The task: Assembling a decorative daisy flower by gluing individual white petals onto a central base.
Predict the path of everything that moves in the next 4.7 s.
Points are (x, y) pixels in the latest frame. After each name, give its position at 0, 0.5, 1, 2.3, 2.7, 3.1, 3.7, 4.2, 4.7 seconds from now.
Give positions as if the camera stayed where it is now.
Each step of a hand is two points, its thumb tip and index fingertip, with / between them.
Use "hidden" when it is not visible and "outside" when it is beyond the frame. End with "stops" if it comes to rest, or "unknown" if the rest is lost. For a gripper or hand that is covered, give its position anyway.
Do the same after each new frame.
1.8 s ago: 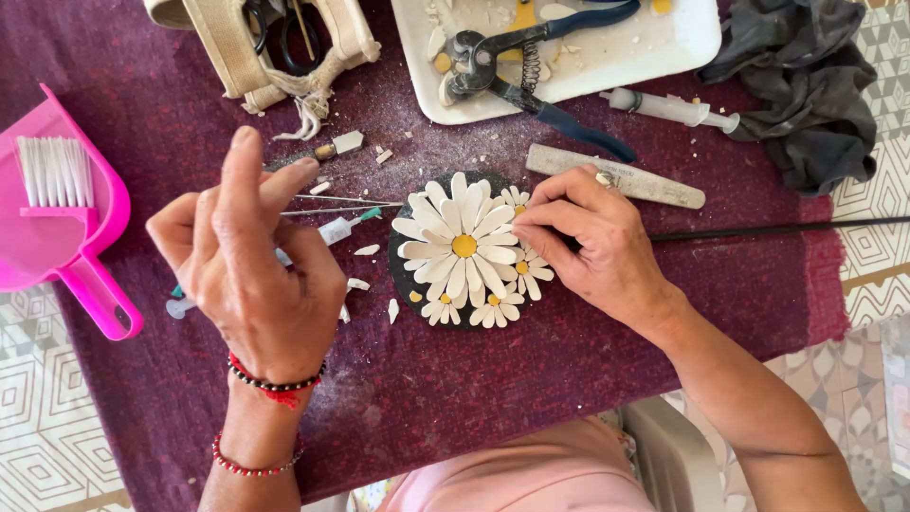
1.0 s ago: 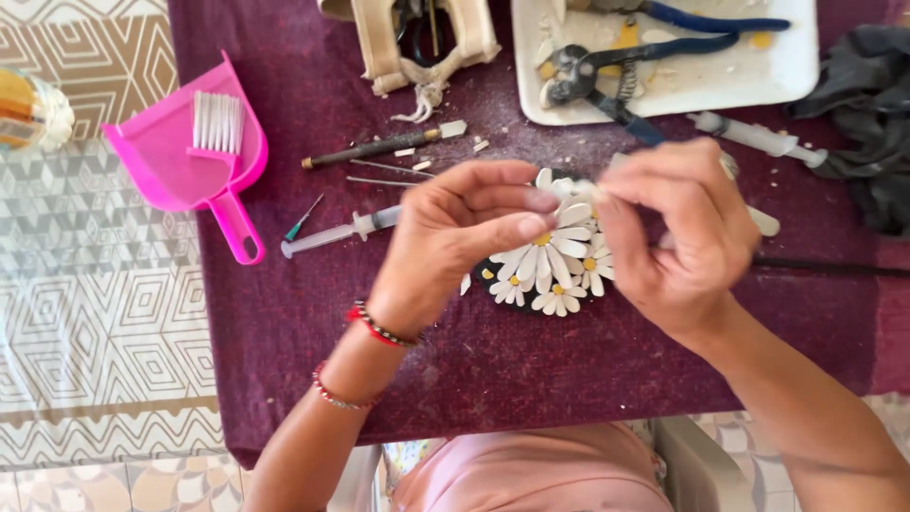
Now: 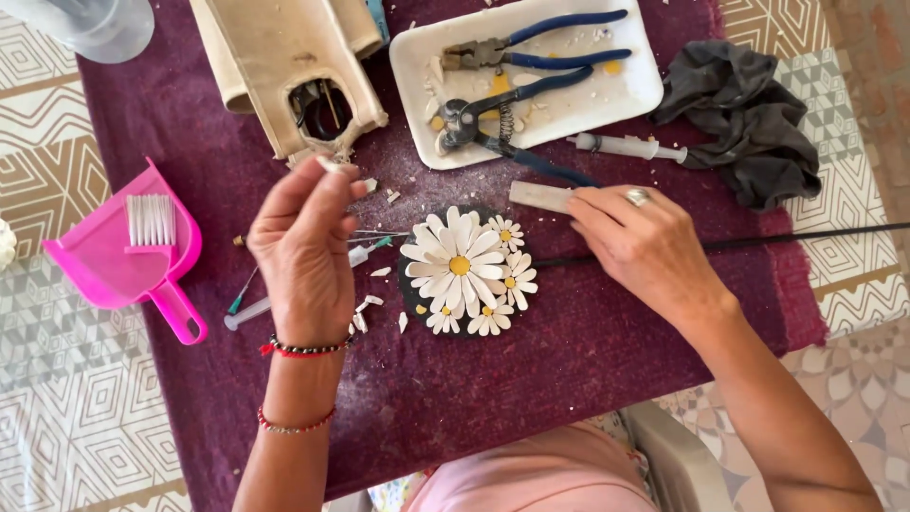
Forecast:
small white petal piece: (328, 165) (377, 185) (403, 189) hidden hidden hidden hidden hidden hidden
long flat grey-white filing stone: (566, 201) (619, 198) (560, 114) (383, 183) stops
left hand: (336, 177)/(324, 159) (386, 190)/(383, 184) (410, 200)/(389, 178) (384, 193)/(306, 156) (397, 197)/(320, 155) (378, 194)/(301, 151) (394, 197)/(317, 147) (387, 196)/(298, 147) (391, 202)/(301, 146)
right hand: (581, 214)/(572, 210) (648, 216)/(638, 186) (596, 163)/(574, 125) (426, 195)/(394, 184) (428, 197)/(400, 186) (427, 199)/(399, 189) stops

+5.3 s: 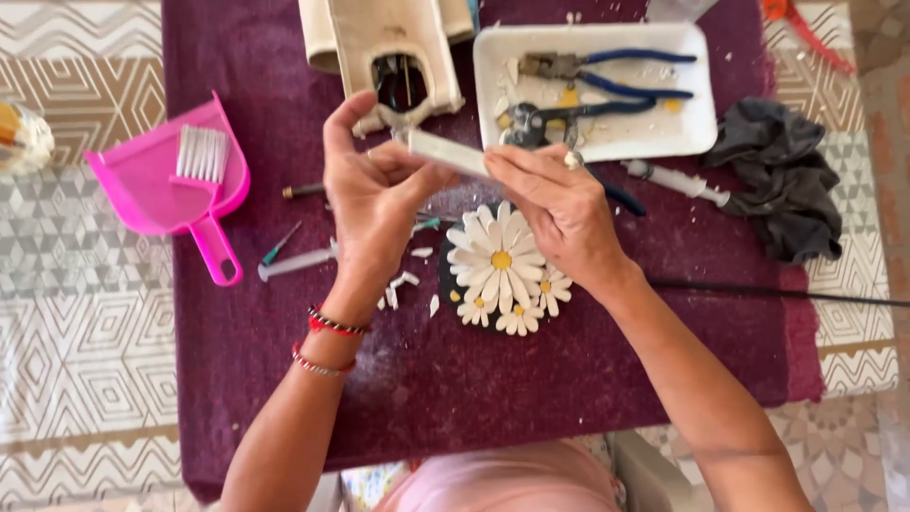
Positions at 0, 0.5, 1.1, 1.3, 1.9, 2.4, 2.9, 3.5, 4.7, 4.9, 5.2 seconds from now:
long flat grey-white filing stone: (472, 161) (474, 159) (455, 165) (459, 166) (473, 163) (478, 167) (460, 169) (472, 163) (457, 172) (467, 166) (458, 166)
left hand: (453, 167)/(383, 104) (457, 167)/(385, 104) (469, 181)/(402, 111) (472, 186)/(405, 110) (456, 169)/(382, 98) (461, 176)/(381, 104) (474, 183)/(382, 96) (465, 169)/(365, 89) (478, 175)/(370, 96) (470, 170)/(366, 90) (481, 178)/(374, 92)

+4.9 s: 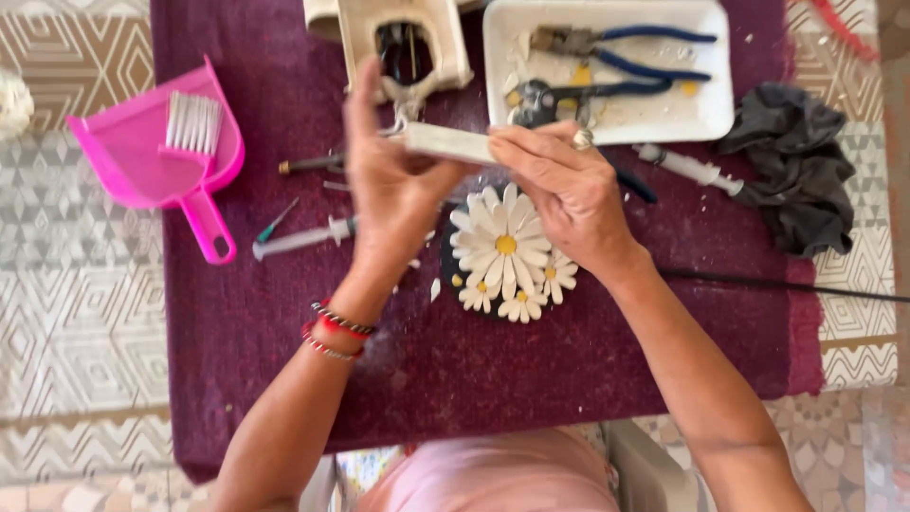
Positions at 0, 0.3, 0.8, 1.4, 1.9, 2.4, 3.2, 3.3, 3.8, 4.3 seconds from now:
long flat grey-white filing stone: (475, 146) (466, 147) (484, 145) (467, 152) (522, 112) (519, 119) (532, 104) (536, 99) (514, 123) (498, 141)
left hand: (478, 151)/(371, 61) (490, 159)/(380, 63) (473, 149)/(365, 59) (479, 160)/(373, 67) (462, 138)/(441, 96) (459, 136)/(446, 116) (442, 128)/(435, 104) (444, 128)/(433, 94) (441, 125)/(436, 110) (450, 129)/(440, 113)
right hand: (505, 164)/(497, 143) (499, 165)/(487, 142) (515, 164)/(505, 138) (501, 162)/(487, 145) (553, 136)/(533, 109) (548, 142)/(528, 114) (562, 142)/(540, 122) (565, 140)/(541, 114) (539, 150)/(526, 121) (526, 167)/(512, 150)

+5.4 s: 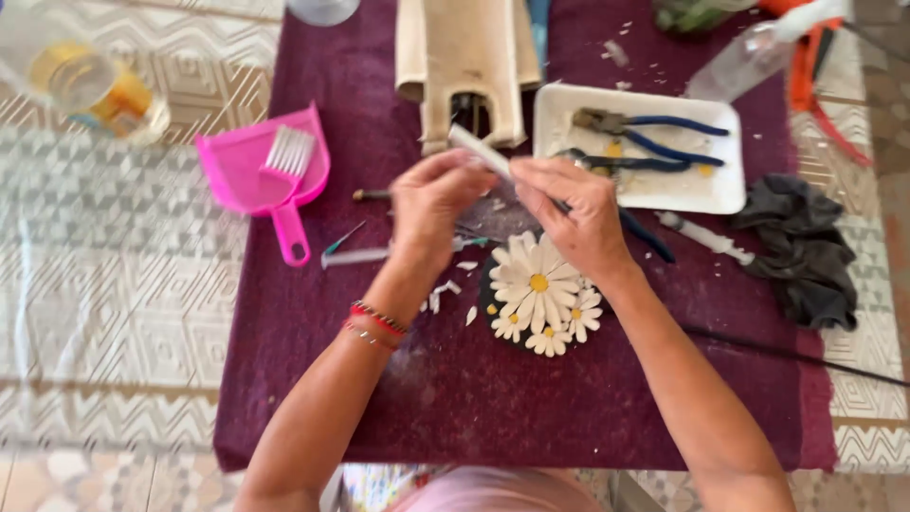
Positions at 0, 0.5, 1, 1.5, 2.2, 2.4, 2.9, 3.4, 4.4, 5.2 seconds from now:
long flat grey-white filing stone: (500, 165) (505, 163) (515, 170) (506, 172) (499, 177) (502, 172) (501, 174) (527, 165) (551, 184) (556, 159)
left hand: (484, 167)/(474, 156) (475, 162)/(422, 122) (476, 163)/(424, 110) (486, 182)/(433, 110) (502, 193)/(446, 118) (498, 185)/(444, 115) (505, 187)/(451, 118) (481, 163)/(420, 103) (497, 179)/(436, 110) (482, 156)/(473, 138)
right hand: (514, 187)/(503, 174) (529, 182)/(516, 175) (539, 185)/(526, 171) (527, 188)/(515, 178) (519, 191)/(509, 178) (525, 186)/(513, 177) (523, 190)/(513, 176) (549, 182)/(536, 174) (579, 198)/(561, 194) (570, 184)/(562, 168)

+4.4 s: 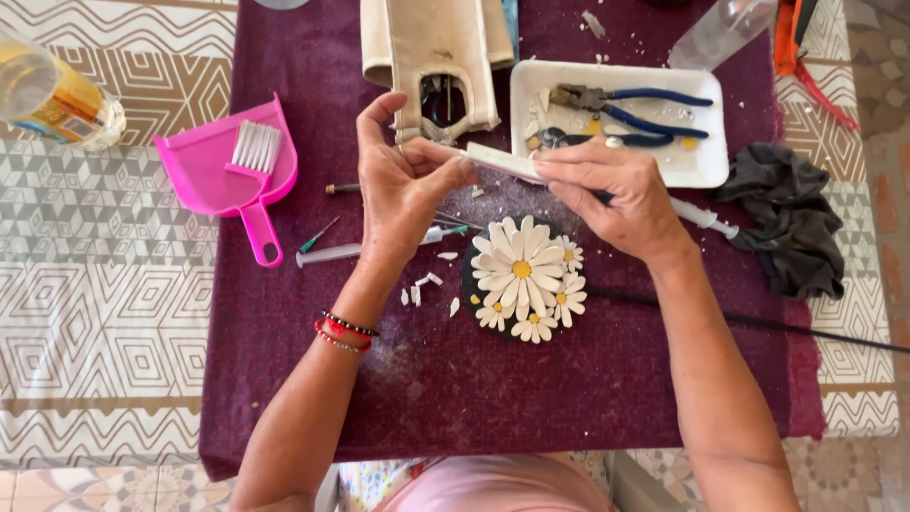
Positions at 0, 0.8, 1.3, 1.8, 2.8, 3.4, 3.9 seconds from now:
small white petal piece: hidden (450, 139) (467, 155) (482, 163) (514, 180) (509, 182) (503, 180)
long flat grey-white filing stone: (526, 169) (530, 142) (501, 158) (508, 169) (560, 134) (583, 138) (553, 147)
left hand: (470, 167)/(402, 98) (453, 144)/(443, 125) (474, 162)/(464, 154) (483, 175)/(474, 167) (507, 191)/(505, 176) (511, 193)/(507, 176) (506, 185)/(504, 177)
right hand: (555, 182)/(537, 179) (546, 168)/(537, 151) (525, 178)/(509, 169) (533, 187)/(515, 181) (528, 179)/(532, 170) (520, 179)/(530, 171) (515, 186)/(526, 179)

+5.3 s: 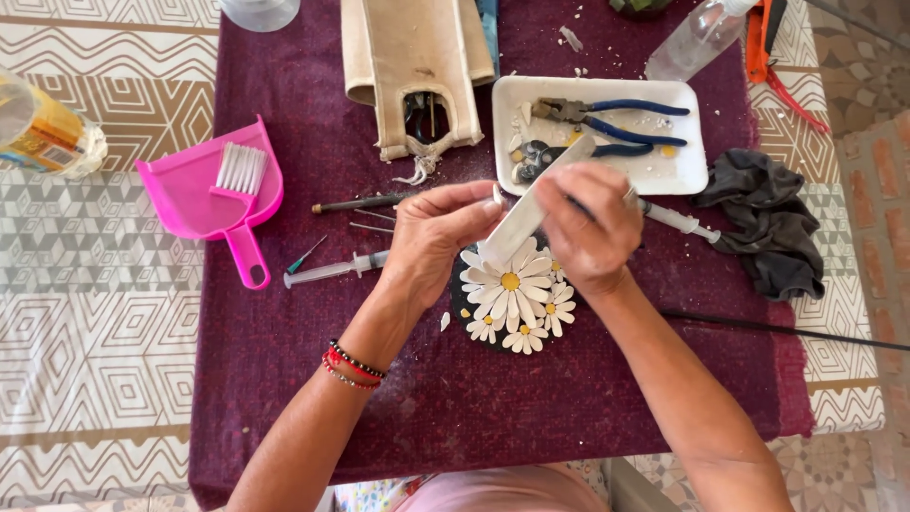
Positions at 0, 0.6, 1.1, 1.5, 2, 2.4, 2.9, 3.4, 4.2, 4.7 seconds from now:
long flat grey-white filing stone: (535, 203) (521, 200) (511, 206) (523, 194) (520, 198) (524, 192) (519, 197) (519, 200) (522, 193) (512, 202)
right hand: (542, 186)/(536, 189) (521, 185)/(519, 188) (512, 197)/(510, 206) (526, 181)/(525, 187) (520, 188)/(521, 195) (525, 181)/(523, 188) (522, 188)/(520, 195) (523, 190)/(521, 197) (529, 179)/(526, 190) (519, 186)/(518, 197)

